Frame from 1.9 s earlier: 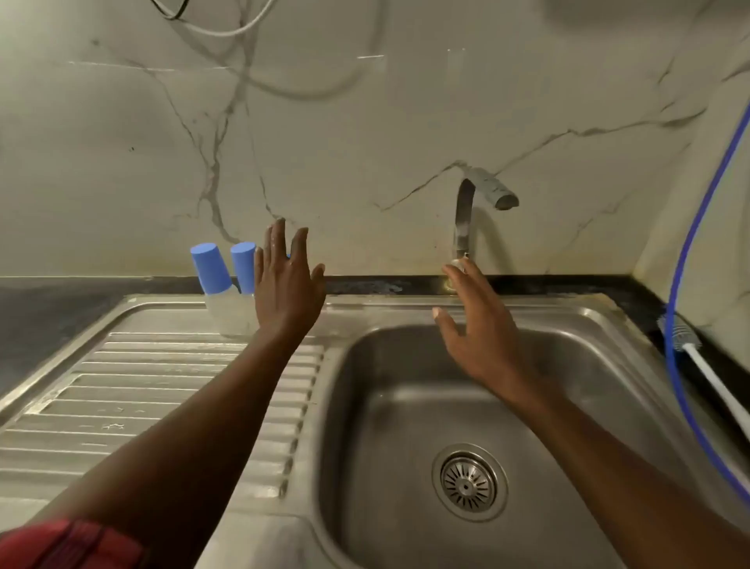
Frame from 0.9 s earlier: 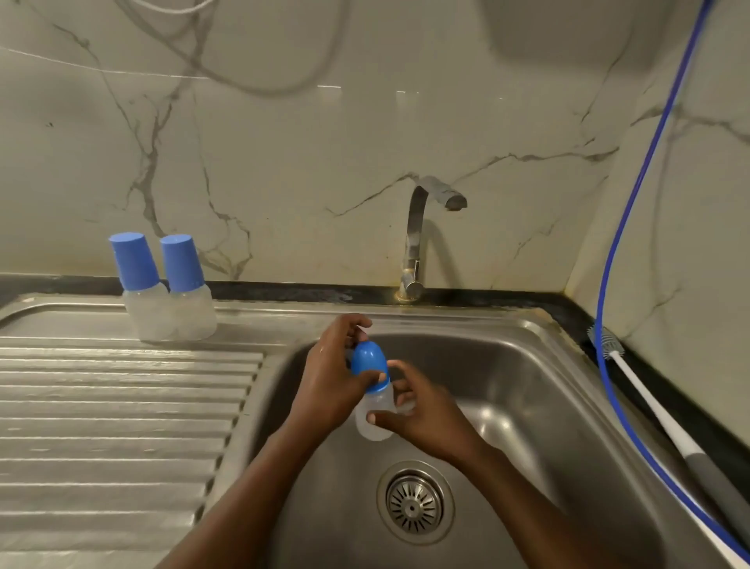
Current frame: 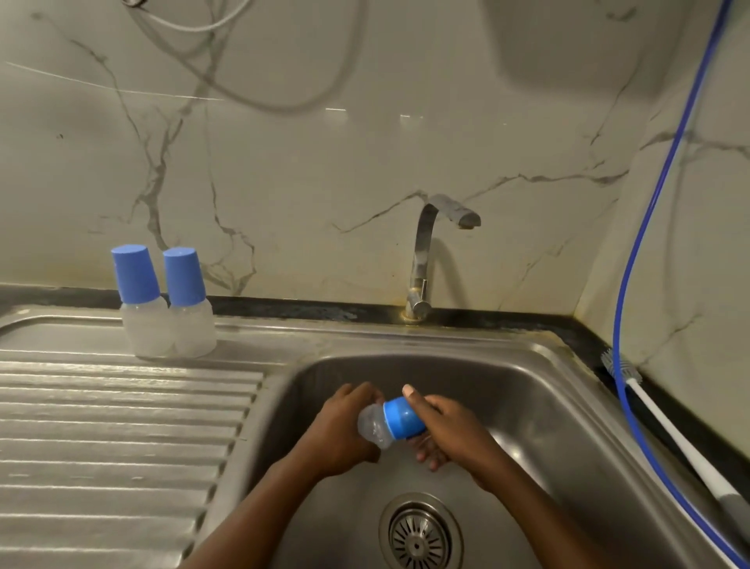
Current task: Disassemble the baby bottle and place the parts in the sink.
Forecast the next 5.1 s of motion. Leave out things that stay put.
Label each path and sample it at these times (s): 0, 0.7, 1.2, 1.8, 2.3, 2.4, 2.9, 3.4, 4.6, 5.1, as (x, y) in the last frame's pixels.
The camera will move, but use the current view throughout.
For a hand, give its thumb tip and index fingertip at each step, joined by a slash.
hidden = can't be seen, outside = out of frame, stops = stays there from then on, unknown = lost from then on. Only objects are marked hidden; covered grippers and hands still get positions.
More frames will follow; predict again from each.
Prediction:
small clear bottle body: (373, 425) (371, 414) (374, 431) (356, 455) (349, 409) (349, 409) (354, 414) (369, 428) (366, 415) (349, 461)
bright blue dome cap: (407, 417) (400, 410) (397, 434) (453, 398) (477, 432) (478, 445) (485, 464) stops
bright blue screw ring: (390, 420) (391, 418) (392, 437) (385, 414) (368, 405) (368, 405) (372, 411) (386, 419) hidden (378, 410)
clear bottle nipple: hidden hidden hidden (403, 401) (383, 390) (383, 391) (389, 397) (409, 407) (400, 388) (397, 399)
left hand: (383, 448)/(384, 402) (398, 439)/(393, 401) (396, 450)/(396, 417) (389, 435)/(378, 389) (381, 426)/(371, 382) (383, 425)/(373, 383) (386, 434)/(374, 379) (390, 456)/(388, 390) (396, 445)/(388, 406) (395, 458)/(390, 423)
right hand: (404, 389)/(402, 412) (399, 396)/(397, 408) (389, 422)/(391, 424) (424, 408)/(423, 386) (477, 447)/(469, 421) (481, 451)/(472, 430) (456, 413)/(463, 392) (374, 403)/(387, 415) (366, 379)/(385, 399) (364, 418)/(374, 398)

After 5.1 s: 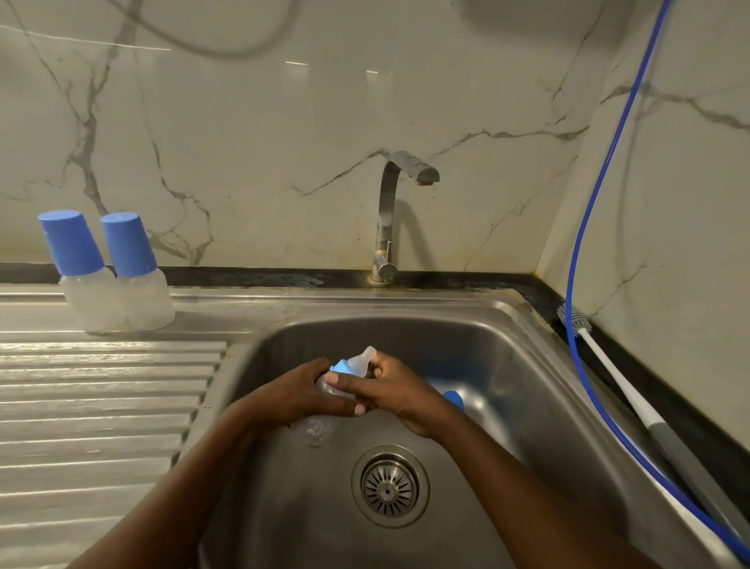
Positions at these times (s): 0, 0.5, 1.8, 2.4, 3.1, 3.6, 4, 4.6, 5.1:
small clear bottle body: (316, 420) (307, 423) (332, 420) (316, 417) (332, 367) (329, 367) (324, 364) (311, 388) (314, 380)
bright blue screw ring: (343, 371) (391, 334) (381, 362) (348, 352) (393, 381) (405, 412) stops
clear bottle nipple: (362, 359) (414, 330) (415, 320) (380, 359) hidden hidden (382, 383) (377, 412) (377, 412)
left hand: (360, 414)/(356, 382) (345, 398)/(360, 412) (397, 376)/(389, 348) (367, 370)/(352, 338) (374, 377)/(340, 309) (369, 370)/(338, 311) (362, 364)/(332, 309) (354, 351)/(322, 309) (308, 317)/(298, 304)
right hand: (329, 379)/(340, 360) (388, 362)/(376, 323) (420, 304)/(400, 322) (365, 348)/(360, 338) (394, 393)/(397, 370) (409, 403)/(405, 387) (368, 409)/(381, 384) (368, 390)/(375, 366) (320, 395)/(318, 362)

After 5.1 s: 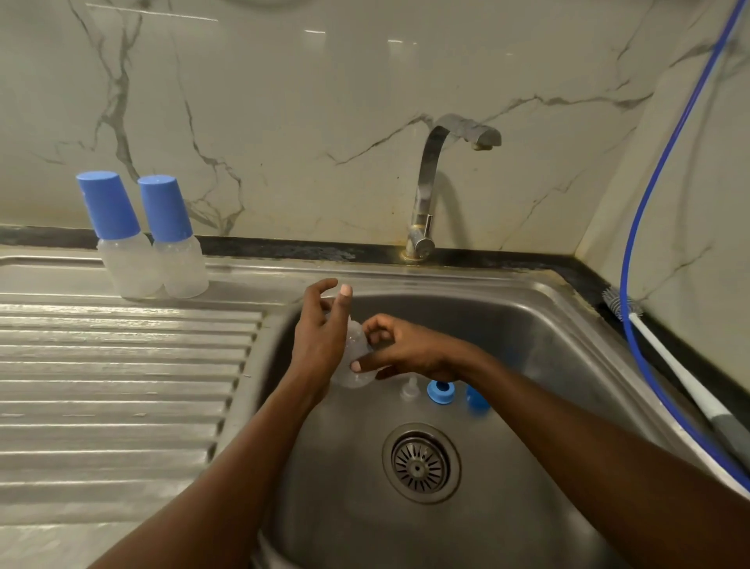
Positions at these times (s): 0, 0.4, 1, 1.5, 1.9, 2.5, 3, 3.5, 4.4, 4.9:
small clear bottle body: (353, 355) (385, 369) (383, 372) (387, 377) stops
tall clear bottle body: (182, 267) (182, 267) (182, 267) (182, 267) (182, 267) (182, 267) (178, 267) (241, 236) (356, 387) (330, 331)
periwinkle flat-top cap: (165, 206) (165, 206) (165, 206) (165, 206) (165, 206) (165, 206) (160, 204) (247, 178) (513, 305) (353, 426)
periwinkle screw ring: hidden hidden hidden hidden hidden hidden hidden hidden (391, 344) (333, 288)
clear bottle nipple: hidden hidden hidden hidden hidden hidden hidden hidden (408, 328) (339, 267)
left hand: (348, 291)/(335, 277) (330, 282)/(309, 274) (335, 287)/(316, 275) (340, 288)/(319, 276) (336, 288)/(304, 266) (286, 280)/(258, 260) (289, 280)/(265, 264) (293, 277)/(256, 261) (403, 349)/(407, 356) (358, 293)/(335, 289)
right hand: (358, 370)/(354, 337) (389, 378)/(376, 350) (387, 384)/(373, 342) (394, 394)/(377, 341) (383, 306)/(399, 304) (262, 215)/(276, 192) (140, 218)/(139, 175) (241, 191)/(228, 148) (513, 293)/(504, 301) (352, 432)/(347, 399)

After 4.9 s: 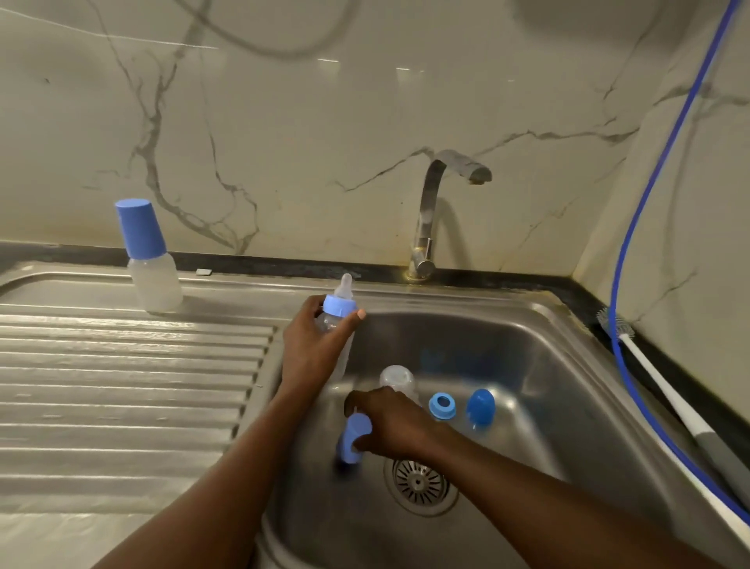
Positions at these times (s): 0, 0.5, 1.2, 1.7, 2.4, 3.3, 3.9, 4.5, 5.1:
tall clear bottle body: (335, 346) (336, 344) (391, 367) (365, 407) (369, 418) (394, 394) (394, 400) (408, 415) (400, 429)
periwinkle screw ring: (339, 306) (339, 308) (409, 357) (401, 359) (437, 360) (438, 337) (456, 322) (424, 338) (456, 353)
clear bottle nipple: (345, 286) (344, 288) (431, 339) (424, 347) (459, 354) hidden hidden hidden (469, 331)
left hand: (361, 311)/(340, 306) (366, 315)/(342, 305) (416, 389)/(413, 343) (405, 411)/(408, 400) (403, 408)/(408, 388) (447, 349)/(443, 341) (428, 325)/(439, 329) (427, 316)/(453, 346) (470, 346)/(466, 372)
right hand: (354, 443)/(349, 411) (370, 415)/(355, 386) (400, 332)/(411, 347) (394, 360)/(393, 368) (425, 391)/(424, 346) (453, 311)/(430, 325) (468, 303)/(451, 299) (434, 316)/(423, 327) (473, 307)/(448, 328)

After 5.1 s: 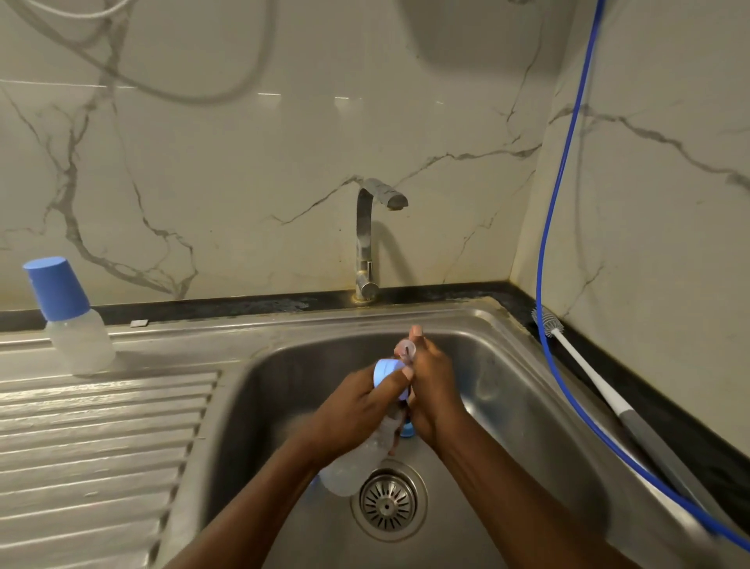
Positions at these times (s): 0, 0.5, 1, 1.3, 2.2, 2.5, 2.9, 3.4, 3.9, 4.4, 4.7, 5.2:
tall clear bottle body: (355, 458) (306, 454) (264, 411) (267, 411) (277, 425) (276, 425) (277, 425) (284, 389) (380, 431) (295, 536) (285, 565) outside
periwinkle screw ring: (389, 375) (340, 374) (350, 480) (319, 511) (306, 502) stops
clear bottle nipple: (405, 350) (387, 369) (356, 457) (347, 460) (321, 470) (314, 540) (300, 542) (300, 542) (300, 542) hidden hidden hidden
left hand: (407, 364)/(410, 390) (335, 340)/(369, 389) (270, 324)/(283, 341) (285, 328)/(294, 349) (319, 346)/(301, 335) (317, 344)/(297, 333) (318, 346)/(298, 335) (265, 328)/(286, 327) (279, 330)/(287, 336) (296, 336)/(289, 333) (299, 339)/(289, 331) (303, 344)/(291, 331)
right hand: (413, 324)/(391, 348) (342, 371)/(353, 344) (339, 491)/(343, 463) (314, 536)/(320, 504) (323, 479)/(308, 477) (320, 538)/(307, 525) (317, 517)/(302, 521) (313, 399)/(323, 387) (370, 420)/(387, 410) (322, 543)/(311, 490) outside/(296, 522) outside/(285, 501)

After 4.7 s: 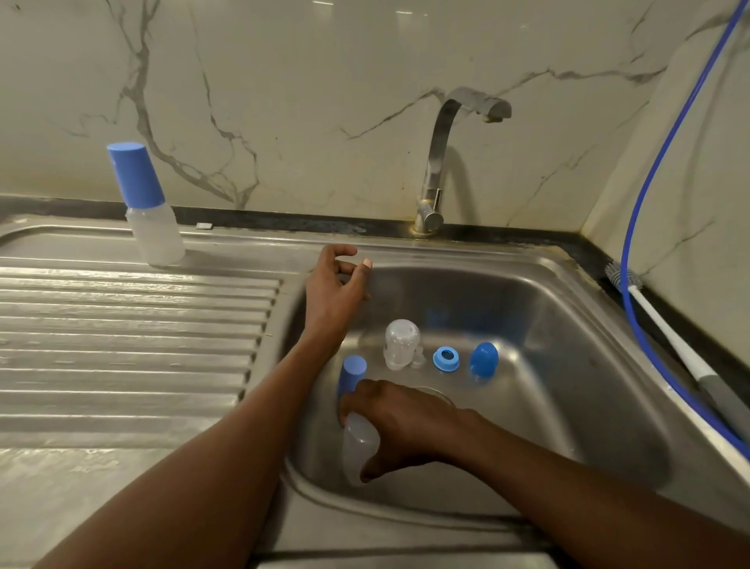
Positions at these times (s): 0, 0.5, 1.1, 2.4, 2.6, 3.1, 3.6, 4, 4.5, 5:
tall clear bottle body: (360, 448) (366, 452) (387, 440) stops
tall clear bottle body: (156, 236) (156, 236) (156, 236) (307, 255) (332, 272) (386, 311) (379, 300) (384, 305) (401, 317) (418, 326)
periwinkle flat-top cap: (136, 174) (136, 174) (136, 174) (401, 258) (438, 302) (432, 304) (518, 333) (495, 377) (507, 380) hidden
periwinkle screw ring: hidden hidden hidden hidden hidden hidden (397, 293) (403, 299) (420, 312) (431, 309)
clear bottle nipple: hidden hidden hidden hidden hidden hidden (414, 282) (421, 289) (439, 305) (450, 299)
left hand: (364, 258)/(353, 249) (368, 263)/(355, 249) (375, 268)/(356, 239) (390, 277)/(396, 236) (428, 329)/(432, 280) (426, 331)/(419, 305) (422, 308)/(408, 275) (426, 318)/(407, 286) (440, 338)/(419, 285) (441, 341)/(433, 304)
right hand: (367, 472)/(350, 422) (363, 484)/(340, 403) (418, 331)/(427, 312) (423, 259)/(422, 258) (424, 279)/(427, 303) (421, 288)/(423, 305) (510, 348)/(513, 347) (502, 393)/(504, 380) (445, 273)/(434, 308) (415, 286)/(428, 311)

